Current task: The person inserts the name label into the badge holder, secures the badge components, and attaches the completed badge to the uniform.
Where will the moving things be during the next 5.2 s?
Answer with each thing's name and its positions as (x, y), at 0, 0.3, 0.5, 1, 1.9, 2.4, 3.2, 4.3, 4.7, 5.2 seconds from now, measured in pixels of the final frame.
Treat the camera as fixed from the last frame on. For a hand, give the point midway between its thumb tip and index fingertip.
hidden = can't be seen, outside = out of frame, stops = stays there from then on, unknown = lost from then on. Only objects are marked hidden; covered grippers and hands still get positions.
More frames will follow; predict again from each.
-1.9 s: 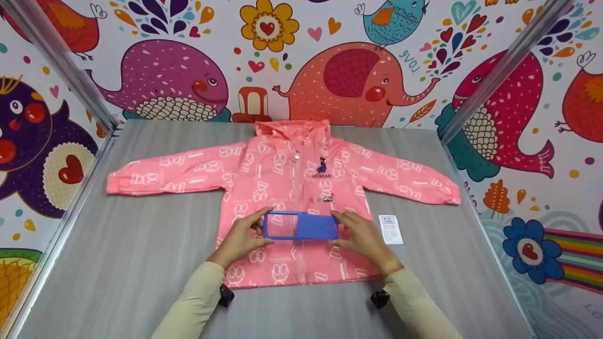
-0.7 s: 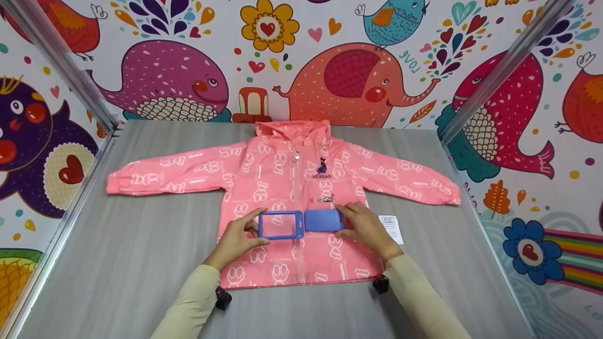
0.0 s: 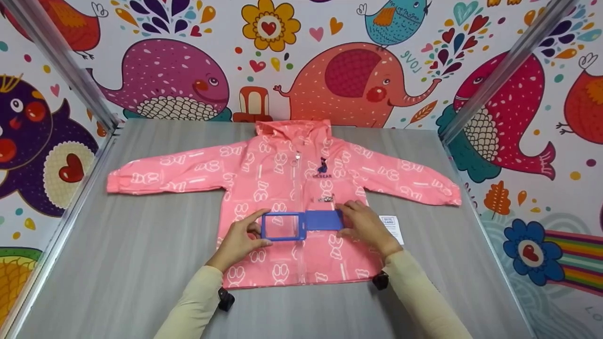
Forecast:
right hand: (335, 224) (337, 224) (344, 219) (367, 210) (393, 221) (393, 222) (393, 223) (399, 222) (404, 216) (407, 212)

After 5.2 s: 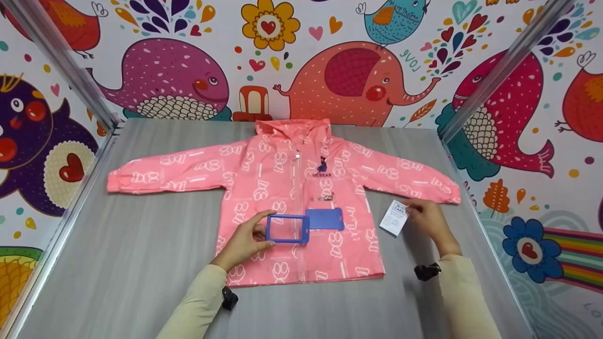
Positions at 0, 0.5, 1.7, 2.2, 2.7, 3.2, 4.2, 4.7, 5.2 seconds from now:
blue badge holder frame: (287, 229) (289, 229) (293, 223) (295, 222) (295, 222) (296, 222) (298, 223) stops
white name label: (395, 218) (385, 208) (343, 216) (332, 219) (327, 219) (324, 220) (319, 221) (314, 221) (311, 222)
left hand: (275, 231) (275, 230) (279, 226) (281, 226) (282, 227) (284, 226) stops
right hand: (406, 210) (399, 207) (358, 217) (346, 220) (340, 223) (337, 223) (332, 225) (328, 225) (326, 228)

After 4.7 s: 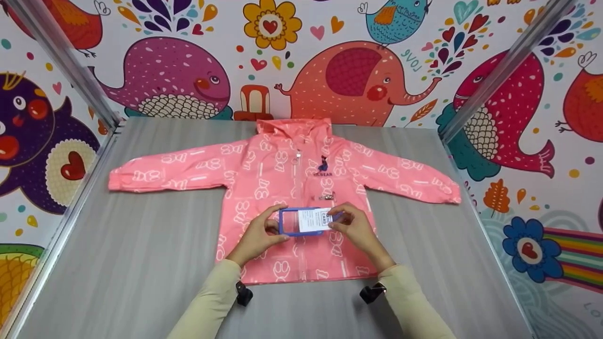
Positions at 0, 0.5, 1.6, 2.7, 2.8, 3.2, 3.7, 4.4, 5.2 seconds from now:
blue badge holder frame: (301, 221) (302, 222) (304, 223) (306, 224) (307, 225) (307, 225) (307, 225) (304, 224) (286, 226)
white name label: (315, 219) (311, 221) (309, 222) (307, 224) (307, 224) (306, 225) (306, 224) (302, 223) (284, 225)
left hand: (287, 225) (288, 227) (291, 227) (294, 228) (294, 228) (295, 229) (295, 229) (290, 226) (273, 229)

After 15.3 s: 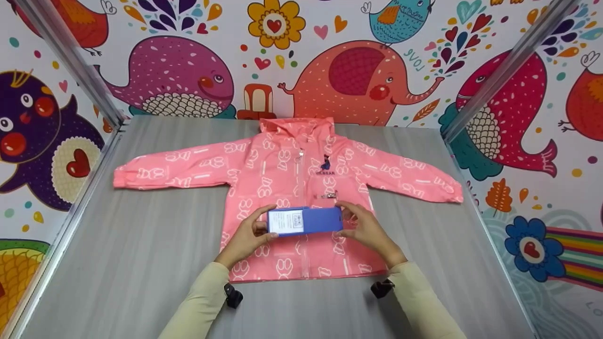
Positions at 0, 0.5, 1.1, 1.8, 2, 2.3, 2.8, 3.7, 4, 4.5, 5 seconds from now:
blue badge holder cover: (322, 219) (321, 219) (322, 219) (321, 220) (321, 219) (321, 220) (318, 222) (310, 223) stops
right hand: (336, 223) (336, 223) (336, 222) (336, 222) (336, 222) (335, 223) (332, 224) (324, 227) stops

